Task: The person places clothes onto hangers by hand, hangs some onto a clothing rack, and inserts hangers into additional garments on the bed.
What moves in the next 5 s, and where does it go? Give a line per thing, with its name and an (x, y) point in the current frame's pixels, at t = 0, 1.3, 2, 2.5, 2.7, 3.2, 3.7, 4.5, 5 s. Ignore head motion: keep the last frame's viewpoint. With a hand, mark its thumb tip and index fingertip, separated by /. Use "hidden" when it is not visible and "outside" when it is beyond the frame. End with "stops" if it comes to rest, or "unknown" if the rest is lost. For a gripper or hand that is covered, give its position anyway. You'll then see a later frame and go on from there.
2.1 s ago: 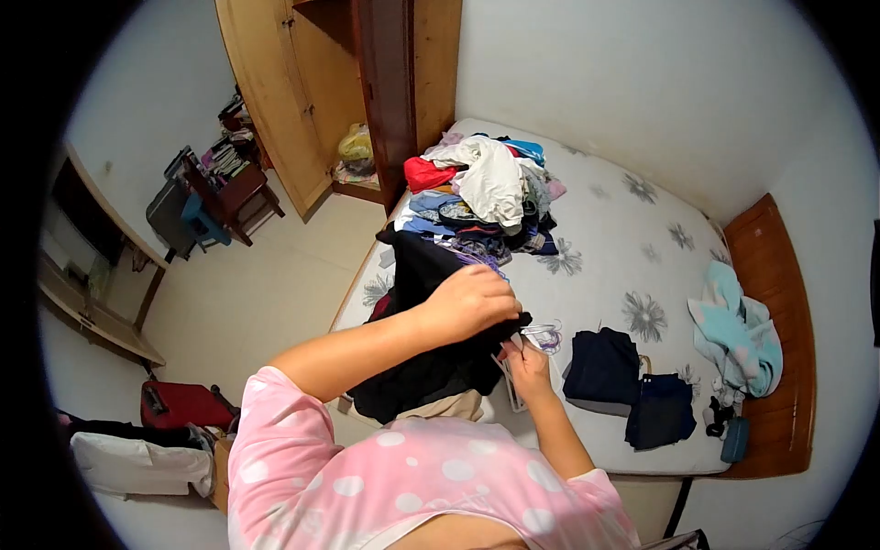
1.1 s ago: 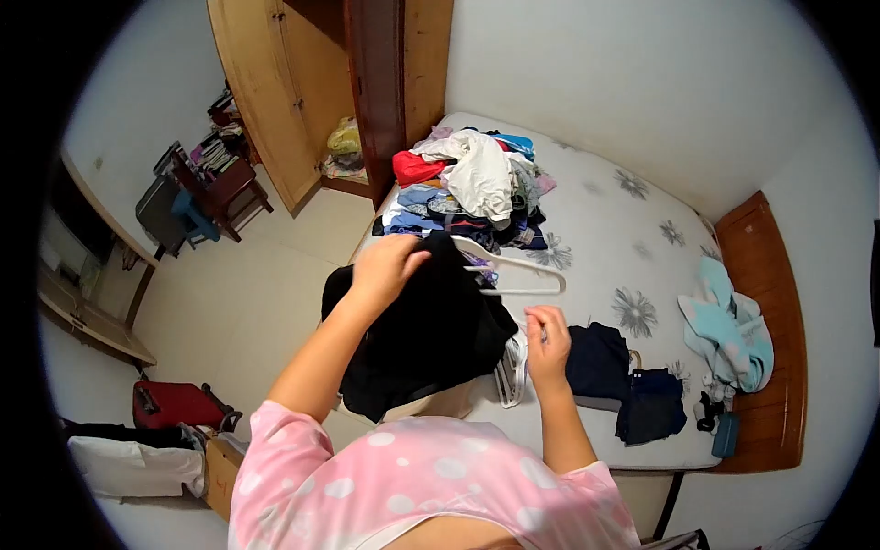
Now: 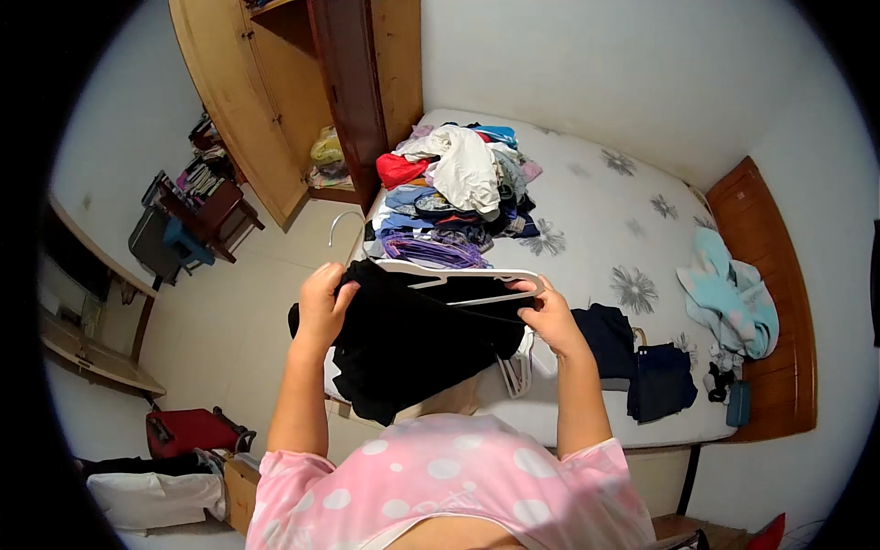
plain black top: (419, 330) (403, 341) (407, 333) (414, 328) (410, 326) (495, 303) (632, 359) (579, 376) (567, 384)
white plastic hanger: (433, 279) (424, 293) (453, 272) (442, 270) (455, 273) (568, 257) (710, 318) (606, 337) (601, 337)
left hand: (356, 284)/(339, 283) (374, 306)/(360, 298) (324, 280)/(327, 270) (345, 272)/(337, 265) (350, 266)/(345, 260) (424, 291)/(412, 246) (561, 355)/(570, 372) (558, 379)/(552, 394) (537, 377)/(535, 375)
right hand: (523, 313)/(510, 286) (488, 309)/(490, 293) (516, 292)/(521, 287) (514, 295)/(512, 285) (509, 305)/(508, 294) (611, 315)/(619, 312) (726, 375)/(727, 377) (631, 347)/(635, 350) (622, 342)/(629, 337)

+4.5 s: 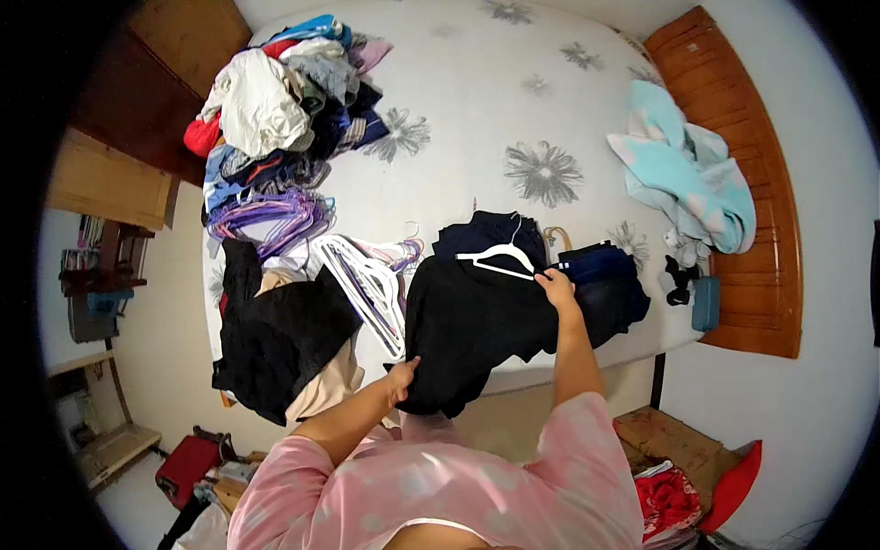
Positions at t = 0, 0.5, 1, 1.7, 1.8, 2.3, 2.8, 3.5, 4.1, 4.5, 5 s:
black T-shirt with red heart: (254, 360) (254, 360) (254, 360) (254, 360) (254, 360) (254, 360) (254, 360) (221, 376) (184, 373) (223, 380) (217, 330)
white plastic hanger: hidden hidden (366, 292) (375, 291) (375, 292) (323, 327) (296, 392) (309, 393) (230, 402) (216, 338) (187, 290)
left hand: (421, 355)/(423, 368) (402, 347)/(404, 340) (345, 340)/(349, 337) (301, 366)/(306, 362) (302, 368)/(306, 365) (268, 352)/(276, 347) (229, 362)/(237, 358) (190, 364)/(192, 352) (99, 421)/(96, 407) (116, 382)/(118, 346) (194, 386)/(173, 358)
right hand: (535, 276)/(544, 276) (523, 267)/(532, 259) (403, 318)/(404, 315) (397, 326)/(411, 320) (400, 326)/(411, 321) (373, 356)/(377, 351) (310, 387)/(315, 383) (318, 391)/(323, 396) (212, 438)/(230, 418) (199, 403)/(222, 395) (156, 346)/(169, 338)

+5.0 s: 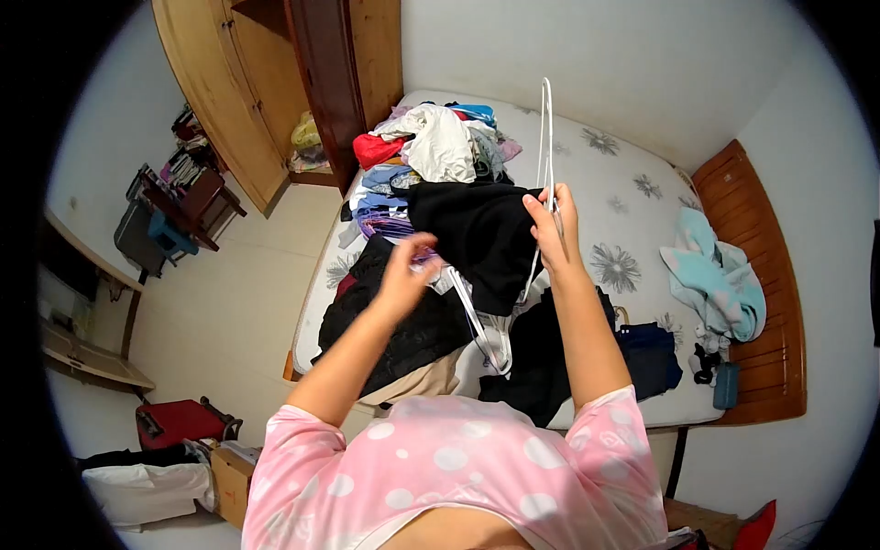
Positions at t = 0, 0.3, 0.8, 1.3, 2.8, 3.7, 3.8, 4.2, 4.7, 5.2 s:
black T-shirt with red heart: (481, 241) (484, 255) (449, 274) (486, 284) (502, 318) (470, 304) (469, 304) (420, 312) (422, 307) (413, 267)
white plastic hanger: (545, 192) (549, 211) (549, 246) (526, 216) (525, 230) (576, 273) (578, 271) (553, 282) (486, 304) (494, 320)
left hand: (439, 266)/(432, 240) (461, 299)/(456, 275) (427, 199)/(432, 194) (438, 296)/(433, 239) (466, 312)/(464, 299) (385, 255)/(386, 246) (382, 250)/(385, 243) (390, 239)/(400, 244) (410, 242)/(409, 242) (480, 350)/(501, 337)
right hand: (527, 198)/(541, 199) (529, 223)/(545, 228) (525, 260)/(538, 256) (497, 245)/(516, 248) (510, 275)/(528, 273) (565, 284)/(578, 289) (567, 285)/(579, 290) (566, 299)/(563, 309) (508, 321)/(513, 327) (483, 302)/(486, 309)

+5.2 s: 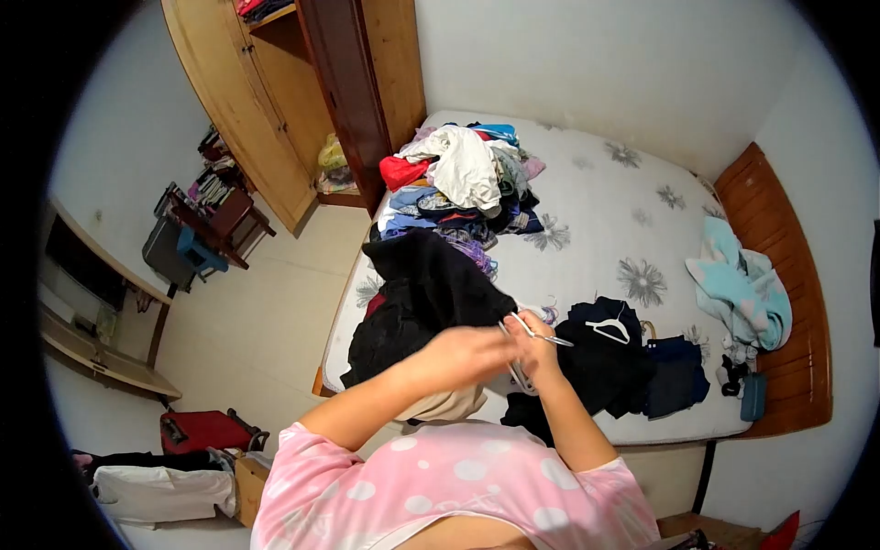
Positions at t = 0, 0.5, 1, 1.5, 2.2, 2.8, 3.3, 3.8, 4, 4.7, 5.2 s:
black T-shirt with red heart: (440, 286) (464, 330) (465, 326) (479, 336) (456, 308) (457, 313) (499, 326) (475, 325) (472, 327) (472, 323) (461, 297)
white plastic hanger: (517, 337) (521, 342) (522, 342) (527, 337) (508, 282) (488, 277) (503, 292) (495, 287) (495, 288) (500, 286) (544, 261)
left hand: (502, 366)/(521, 353) (461, 294)/(470, 283) (519, 318)/(524, 283) (491, 311)/(483, 296) (424, 262)/(420, 247) (401, 265)/(396, 252) (423, 282)/(412, 269) (435, 287)/(421, 279) (434, 288)/(420, 281) (442, 286)/(430, 272) (334, 235)/(340, 238)
right hand: (506, 320)/(509, 327) (511, 330)/(515, 337) (510, 326)/(512, 315) (526, 310)/(531, 297) (536, 302)/(534, 298) (521, 313)/(512, 297) (590, 335)/(579, 301) (548, 319)/(549, 284) (551, 303)/(549, 281) (544, 302)/(547, 294) (598, 290)/(600, 285)

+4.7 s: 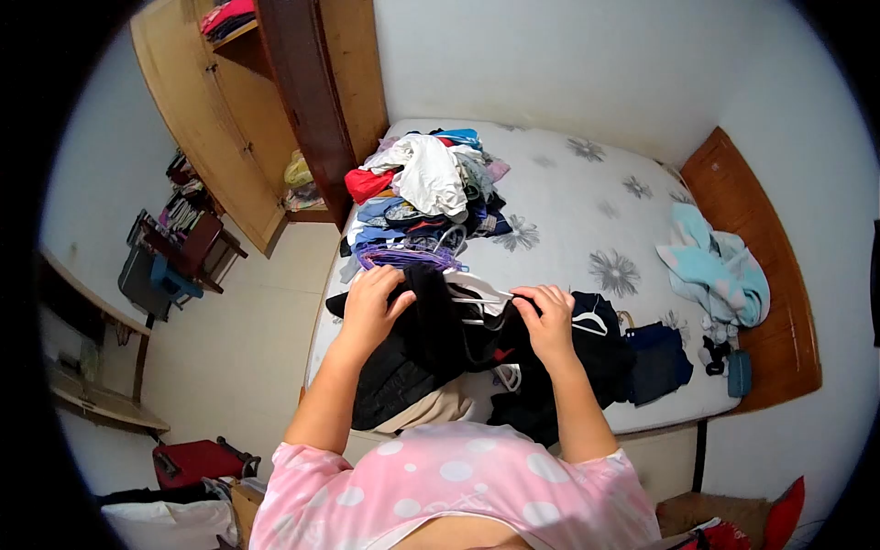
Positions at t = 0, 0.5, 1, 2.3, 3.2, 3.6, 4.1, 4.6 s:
black T-shirt with red heart: (447, 330) (435, 306) (460, 319) (583, 369) (566, 371) (561, 362) (555, 358) (544, 357)
white plastic hanger: (470, 291) (515, 263) (481, 266) (650, 305) (572, 329) (590, 331) stops
left hand: (413, 296)/(401, 284) (304, 254)/(310, 257) (395, 267)/(389, 241) (551, 373)/(558, 388) (572, 326)/(572, 326) (541, 361)/(538, 365) (526, 354)/(523, 359) (462, 344)/(464, 346)
right hand: (516, 303)/(518, 295) (569, 287)/(571, 281) (550, 281)/(552, 274) (695, 355)/(701, 359) (611, 343)/(615, 345) (620, 341)/(623, 344) (611, 343)/(618, 339) (542, 342)/(546, 334)

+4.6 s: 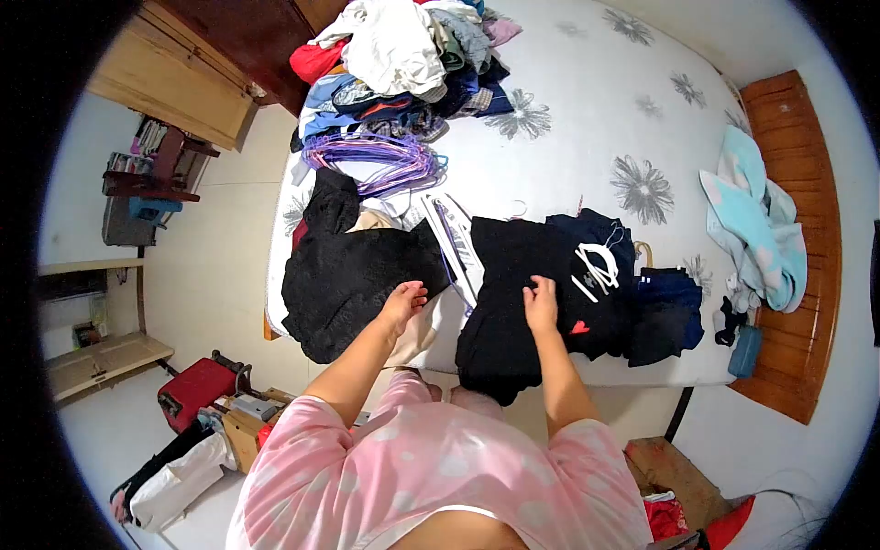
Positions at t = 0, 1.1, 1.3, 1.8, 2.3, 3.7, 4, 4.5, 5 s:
black T-shirt with red heart: (525, 296) (525, 296) (525, 296) (525, 296) (525, 296) (525, 296) (525, 296) (536, 281) (545, 292)
black shorts: (355, 275) (303, 270) (310, 260) (330, 271) (303, 325) (313, 276) (364, 273) (385, 264) (392, 259)
left hand: (417, 284)/(421, 284) (299, 313)/(275, 275) (303, 318)/(269, 271) (241, 268)/(245, 261) (220, 363)/(231, 316) (220, 256)/(219, 248) (277, 277)/(284, 271) (332, 282)/(337, 273) (351, 268)/(353, 265)
right hand: (526, 289)/(533, 277) (303, 285)/(314, 276) (280, 270)/(275, 261) (346, 303)/(382, 258) (300, 327)/(292, 305) (392, 274)/(393, 265) (448, 282)/(450, 277) (477, 251)/(485, 233) (500, 255)/(508, 252)

